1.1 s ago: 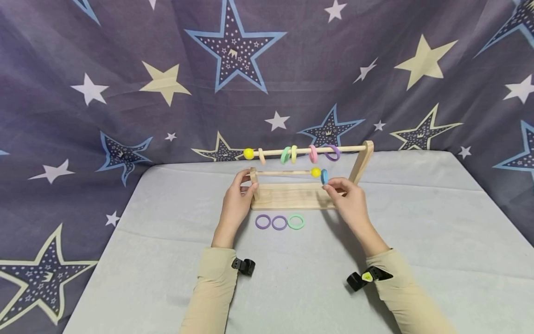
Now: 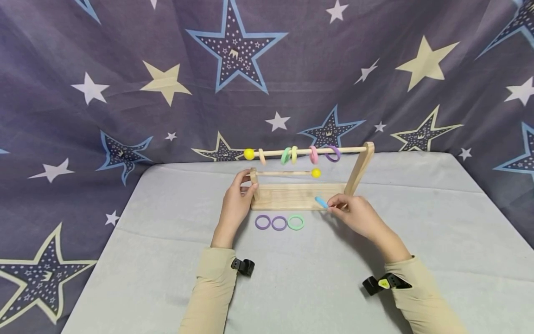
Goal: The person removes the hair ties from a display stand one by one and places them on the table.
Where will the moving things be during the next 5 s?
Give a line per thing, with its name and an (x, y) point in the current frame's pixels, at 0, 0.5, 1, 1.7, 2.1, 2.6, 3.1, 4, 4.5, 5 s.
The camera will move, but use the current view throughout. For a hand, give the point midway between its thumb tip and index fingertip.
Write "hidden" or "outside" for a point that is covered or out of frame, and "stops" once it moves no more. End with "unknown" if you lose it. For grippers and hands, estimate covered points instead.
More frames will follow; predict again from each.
blue hair tie: (321, 202) (320, 212) (318, 216) (316, 220) stops
right hand: (322, 208) (321, 216) (319, 219) (317, 224) (317, 219) (330, 199) (350, 184) (359, 178) (354, 177) (353, 175)

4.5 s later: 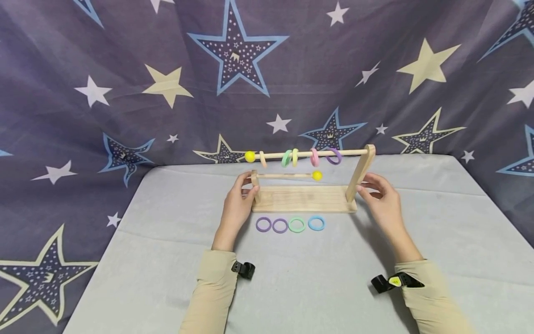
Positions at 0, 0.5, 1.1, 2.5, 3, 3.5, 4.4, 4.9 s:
peach hair tie: (263, 160) (263, 160) (263, 160) (263, 160) (263, 160) (262, 160) (254, 158) (250, 157)

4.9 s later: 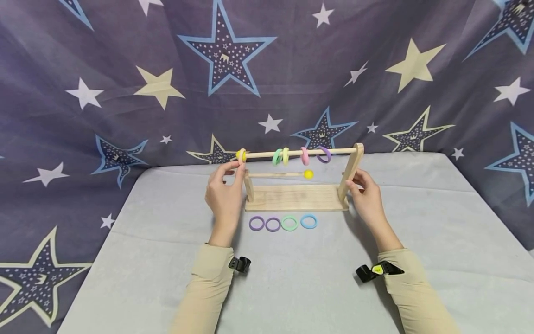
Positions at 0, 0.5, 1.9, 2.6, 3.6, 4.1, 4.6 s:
peach hair tie: (242, 157) (237, 158) (276, 202) (306, 226) (319, 236) stops
left hand: (236, 163) (233, 164) (268, 209) (296, 231) (309, 237) (307, 238) (307, 231)

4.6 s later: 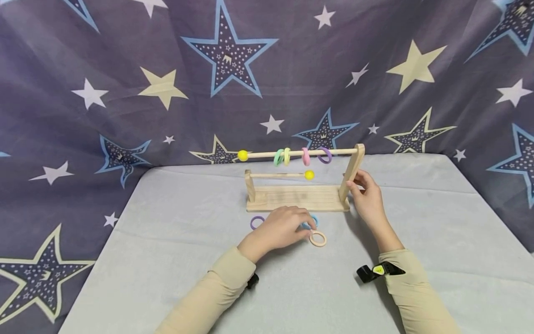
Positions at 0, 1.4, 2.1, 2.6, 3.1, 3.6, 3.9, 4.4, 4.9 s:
green hair tie: (279, 157) (279, 157) (279, 157) (278, 156) (276, 155) (265, 157) (256, 158) (245, 156) (238, 157)
left hand: (308, 231) (273, 176) (267, 163) (271, 164) (269, 163) (256, 165) (246, 164) (237, 163) (229, 164)

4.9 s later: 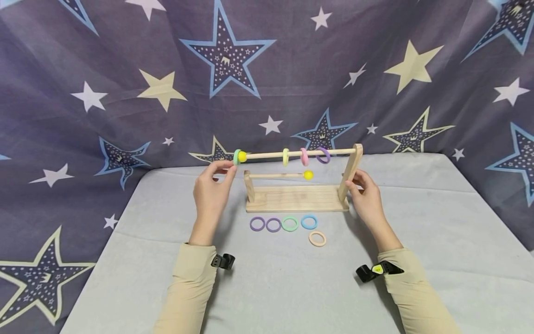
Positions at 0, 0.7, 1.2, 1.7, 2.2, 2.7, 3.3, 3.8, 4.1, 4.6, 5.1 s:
green hair tie: (237, 158) (247, 177) (266, 199) (282, 214) (292, 227) (296, 234) (296, 239) stops
left hand: (228, 164) (235, 183) (255, 204) (269, 218) (281, 228) (288, 235) (287, 243) (289, 242) (290, 230) (288, 212) (280, 192)

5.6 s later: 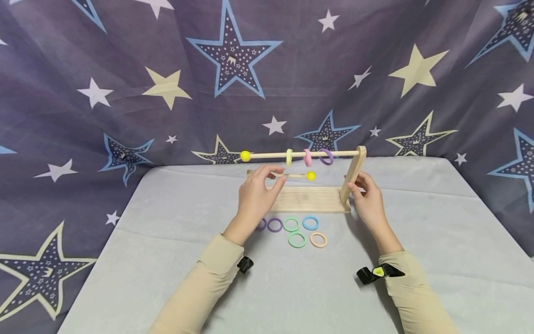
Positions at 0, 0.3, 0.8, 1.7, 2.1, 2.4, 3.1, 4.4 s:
yellow hair tie: (289, 158) (289, 158) (288, 157) (287, 158) (281, 159) (274, 159) (254, 158) (238, 161)
left hand: (279, 173) (280, 168) (282, 164) (281, 166) (274, 166) (267, 166) (247, 165) (234, 167)

